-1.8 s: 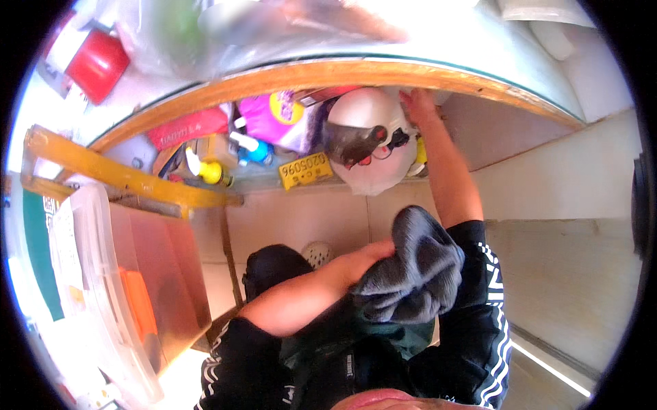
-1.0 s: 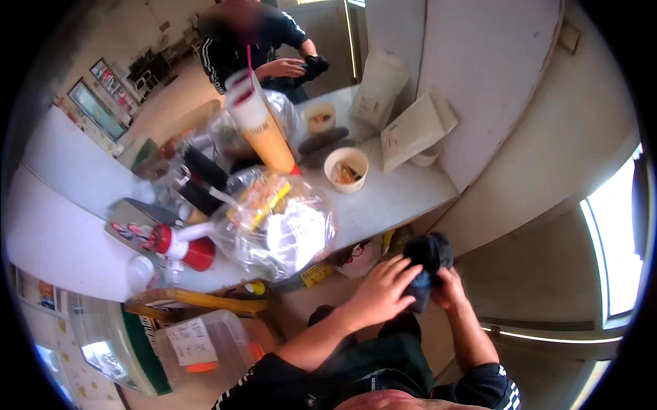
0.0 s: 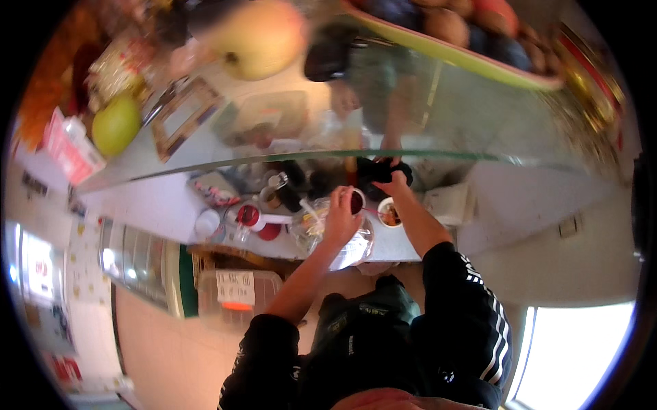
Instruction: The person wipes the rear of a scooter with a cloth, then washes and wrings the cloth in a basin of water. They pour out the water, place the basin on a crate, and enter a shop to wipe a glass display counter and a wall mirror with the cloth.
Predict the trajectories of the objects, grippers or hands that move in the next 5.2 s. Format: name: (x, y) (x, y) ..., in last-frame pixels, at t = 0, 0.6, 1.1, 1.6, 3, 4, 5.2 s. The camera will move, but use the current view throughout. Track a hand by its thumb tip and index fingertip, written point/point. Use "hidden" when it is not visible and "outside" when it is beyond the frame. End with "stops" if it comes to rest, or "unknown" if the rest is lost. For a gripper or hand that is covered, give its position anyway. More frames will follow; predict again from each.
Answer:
dark grey cloth: (388, 172) (411, 177) (454, 163) (437, 173) hidden hidden outside
tall white and orange tube: (353, 203) (377, 199) (371, 197) (374, 181) (367, 170) stops
left hand: (377, 207)/(367, 181) (383, 209)/(375, 186) (381, 206)/(374, 182) (372, 166)/(364, 147) (239, 178)/(240, 174) (259, 157)/(247, 150) (273, 188)/(277, 173)
right hand: (410, 160)/(404, 159) (415, 180)/(417, 175) (452, 152)/(459, 138) (436, 167)/(445, 154) unknown

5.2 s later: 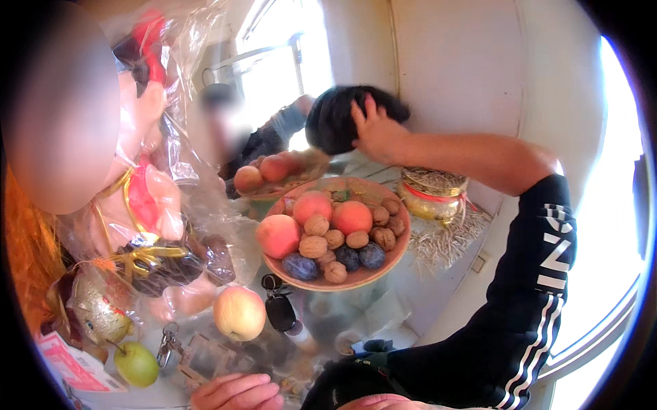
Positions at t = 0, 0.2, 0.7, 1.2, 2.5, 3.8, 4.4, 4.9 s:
dark grey cloth: (354, 118) (345, 88) (384, 35) (367, 125) (267, 54) (265, 77) (195, 78) outside
cartoon boy figurine in plastic wrap: (128, 184) (128, 184) (128, 184) (128, 184) (128, 184) (125, 201) (122, 206) (147, 186)
left hand: (278, 408)/(278, 401) outside/(278, 403) (271, 406)/(267, 403) outside/(286, 395) (264, 395)/(275, 386) (155, 38)/(144, 21) (139, 16)/outside (147, 15)/(140, 6)
right hand: (354, 133)/(356, 95) (352, 85)/(346, 53) (356, 4)/outside (356, 115)/(360, 116) (278, 57)/(257, 29) (258, 89)/(241, 55) (200, 166)/(170, 143) (152, 8)/outside

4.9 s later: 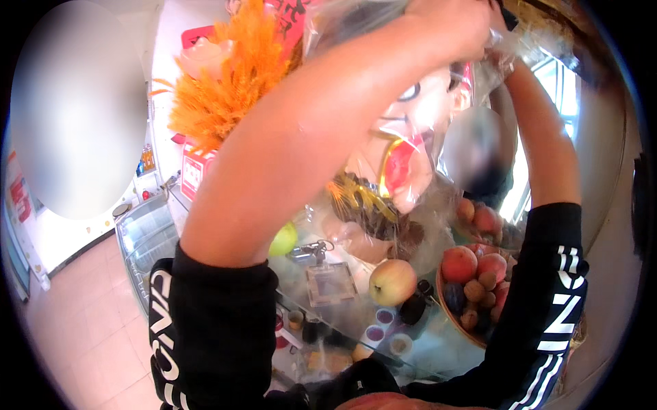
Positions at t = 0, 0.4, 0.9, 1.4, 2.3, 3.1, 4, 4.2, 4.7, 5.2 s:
dark grey cloth: (506, 14) (495, 109) (499, 200) (597, 195) (621, 210) hidden hidden hidden hidden hidden
cartoon boy figurine in plastic wrap: (400, 149) (383, 146) (383, 144) (404, 161) (411, 161) stops
left hand: (470, 36)/(462, 21) (473, 38)/(467, 20) (465, 56)/(461, 35) (505, 80)/(528, 53) (396, 340)/(419, 333) (353, 352)/(388, 334) (361, 346)/(396, 339) (351, 353)/(393, 341) (346, 358)/(388, 338) (335, 356)/(380, 335)
right hand: (455, 18)/outside (486, 110)/(482, 89) (525, 231)/(515, 225) (595, 204)/(592, 196) (615, 212)/(616, 201) unknown

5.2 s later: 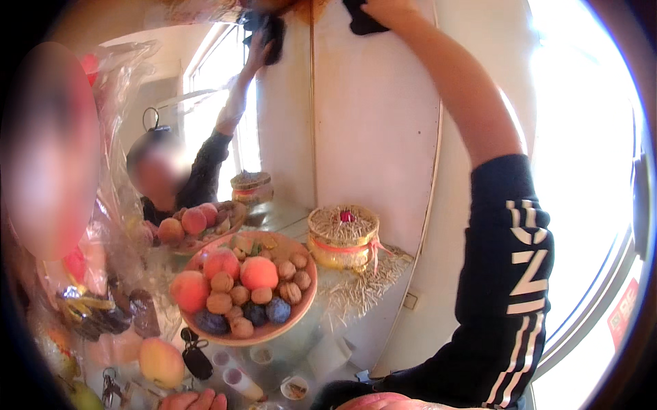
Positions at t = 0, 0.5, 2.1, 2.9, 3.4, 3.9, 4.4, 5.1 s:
dark grey cloth: (370, 14) (393, 106) (409, 407) (352, 48) (388, 79) (357, 48) (351, 72) (316, 121)
left hand: outside/(216, 402) outside/(224, 401) outside/(375, 397) (379, 9)/outside (402, 89)/(388, 62) (373, 32)/(352, 7) (363, 80)/(348, 53) (321, 132)/(307, 108)
right hand: (365, 4)/outside (397, 125)/(381, 103) (439, 408)/(455, 398) (402, 290)/(418, 262) (388, 290)/(404, 268) (388, 297)/(403, 273) stops

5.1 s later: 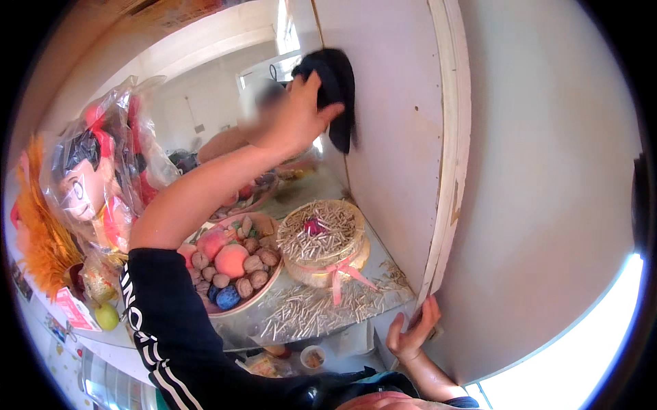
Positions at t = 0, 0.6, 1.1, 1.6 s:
dark grey cloth: (332, 92) (321, 67) (373, 138) (397, 120)
left hand: (337, 106)/(320, 78) (316, 50)/(301, 29) (382, 147)/(358, 108) (412, 134)/(385, 64)

